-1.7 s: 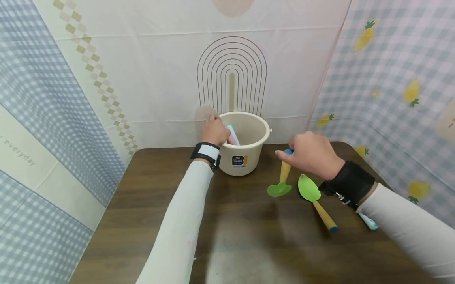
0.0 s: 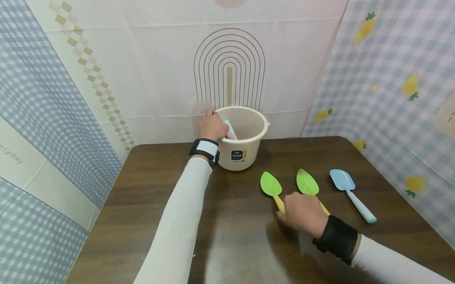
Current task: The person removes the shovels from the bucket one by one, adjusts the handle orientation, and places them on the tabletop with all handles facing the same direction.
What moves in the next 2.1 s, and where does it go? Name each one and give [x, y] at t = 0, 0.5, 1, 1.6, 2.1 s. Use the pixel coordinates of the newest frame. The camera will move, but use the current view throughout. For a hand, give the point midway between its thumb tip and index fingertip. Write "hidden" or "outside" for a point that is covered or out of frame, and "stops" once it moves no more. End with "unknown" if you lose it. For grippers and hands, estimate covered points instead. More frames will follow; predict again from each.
right hand: [288, 214] [285, 222] [283, 222] [279, 174] [250, 119]

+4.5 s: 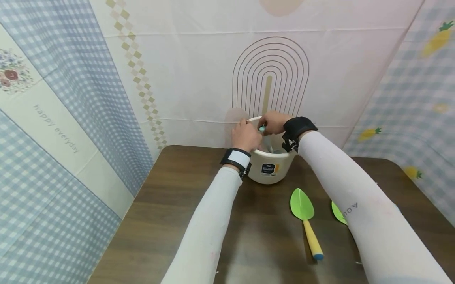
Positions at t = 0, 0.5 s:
right hand: [262, 132] [273, 120]

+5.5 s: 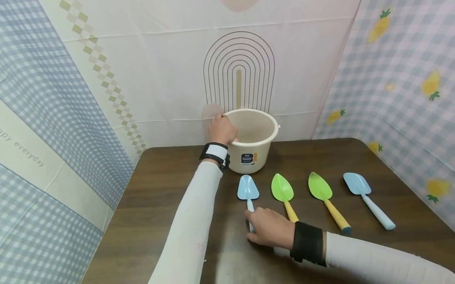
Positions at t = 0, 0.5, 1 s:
right hand: [249, 230] [265, 137] [276, 104]

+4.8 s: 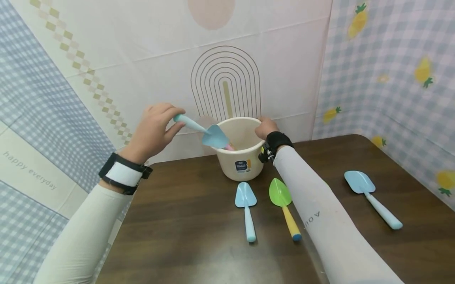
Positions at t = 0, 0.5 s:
light blue shovel: [203, 130] [193, 146]
left hand: [187, 120] [176, 138]

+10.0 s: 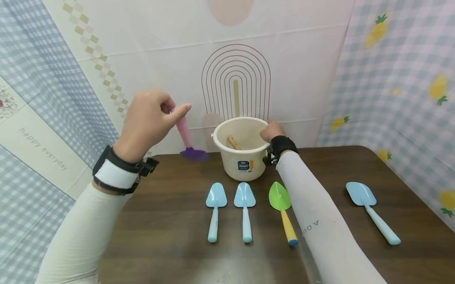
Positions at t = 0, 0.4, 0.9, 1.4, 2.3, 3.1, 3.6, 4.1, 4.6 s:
purple shovel with pink handle: [186, 140] [177, 168] [177, 189] [178, 194] [175, 209] [184, 207] stops
left hand: [183, 113] [175, 145] [176, 171] [174, 180] [170, 216] [180, 225] [182, 229] [183, 232] [184, 237]

